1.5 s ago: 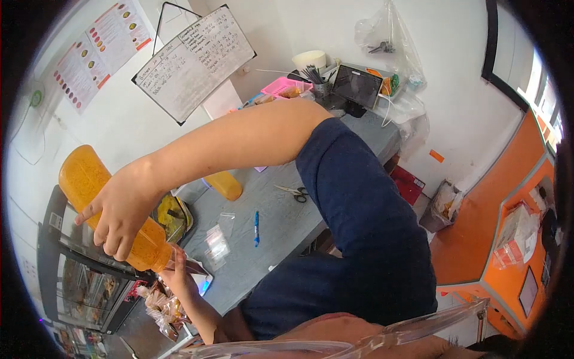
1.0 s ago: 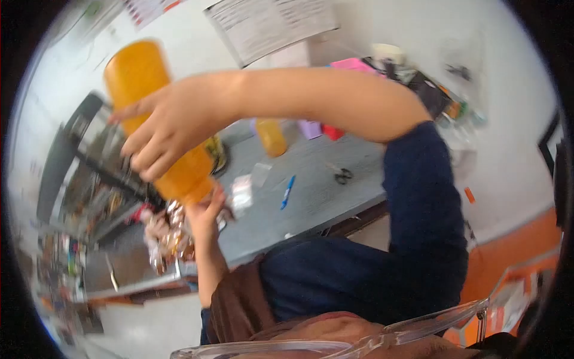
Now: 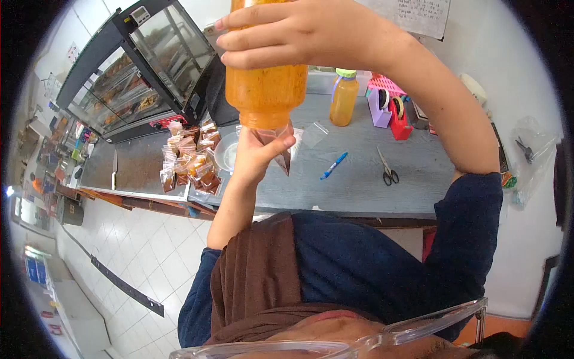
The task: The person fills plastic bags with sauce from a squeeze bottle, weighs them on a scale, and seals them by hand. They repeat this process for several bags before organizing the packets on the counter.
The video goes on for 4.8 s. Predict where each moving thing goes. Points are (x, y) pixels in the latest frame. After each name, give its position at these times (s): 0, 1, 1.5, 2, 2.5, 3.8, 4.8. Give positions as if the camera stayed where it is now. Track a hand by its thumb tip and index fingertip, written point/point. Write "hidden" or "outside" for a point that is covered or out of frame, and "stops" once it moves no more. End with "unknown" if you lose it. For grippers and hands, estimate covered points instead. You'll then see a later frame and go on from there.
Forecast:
orange sauce bottle without cap: (266, 58) (320, 129) stops
small zip bag of dark sauce: (278, 150) (227, 159) (230, 166) stops
small zip bag of brown sauce: (243, 136) (243, 136) (244, 139) (242, 173) (260, 215) (249, 215) (201, 179)
left hand: (295, 140)/(284, 115) (236, 159)/(225, 147) (227, 179)/(214, 178) (240, 184)/(228, 166) (258, 217)/(259, 213) (236, 216)/(238, 216) (235, 172)/(208, 168)
right hand: (267, 49)/(233, 57) (309, 133)/(340, 121) (241, 130)/(247, 128) (239, 161)/(238, 159) (268, 214)/(267, 209) (255, 201)/(268, 198) (260, 157)/(258, 153)

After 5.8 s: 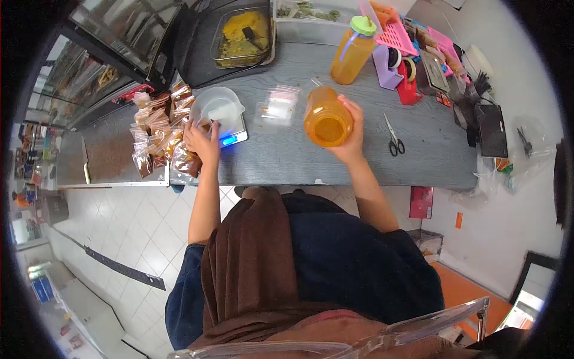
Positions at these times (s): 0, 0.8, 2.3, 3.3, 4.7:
orange sauce bottle without cap: (326, 117) (334, 117) (340, 102) stops
small zip bag of dark sauce: (204, 127) (211, 123) (311, 172) (452, 159) (452, 159)
left hand: (215, 123)/(197, 121) (196, 114)/(205, 109) (325, 185)/(323, 188) (239, 154)/(214, 146) (264, 138)/(258, 116)
right hand: (313, 135)/(344, 103) (317, 133)/(348, 106) (337, 179)/(331, 178) (423, 152)/(424, 150) (278, 102)/(296, 92)

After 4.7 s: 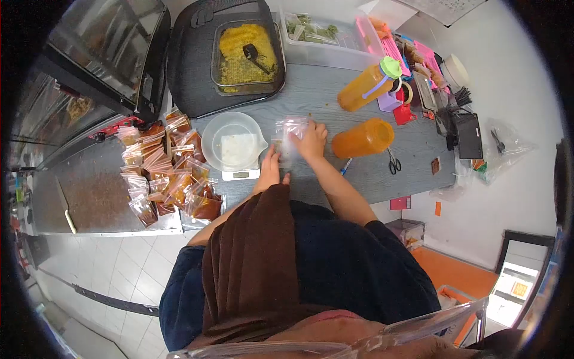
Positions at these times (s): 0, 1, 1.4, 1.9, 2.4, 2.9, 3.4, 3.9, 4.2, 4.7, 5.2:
stack of empty clear zip bags: (292, 135) (297, 146) (301, 178) (352, 211) (410, 234) (440, 188) (442, 148) (448, 146) (442, 145) stops
left hand: (286, 175)/(278, 153) (292, 182)/(281, 156) (310, 169)/(315, 140) (359, 195)/(366, 188) (426, 234)/(430, 225) (432, 179)/(433, 174) (443, 157)/(445, 151) (437, 139)/(437, 128) (437, 140)/(436, 133) (434, 142)/(433, 140) (462, 192)/(460, 190)
right hand: (294, 134)/(310, 123) (300, 148)/(299, 141) (302, 182)/(296, 165) (365, 218)/(353, 210) (416, 237)/(411, 231) (446, 191)/(444, 189) (449, 150)/(451, 149) (447, 142)/(452, 135) (447, 156)/(451, 149) (448, 165)/(453, 163) (448, 200)/(447, 196)

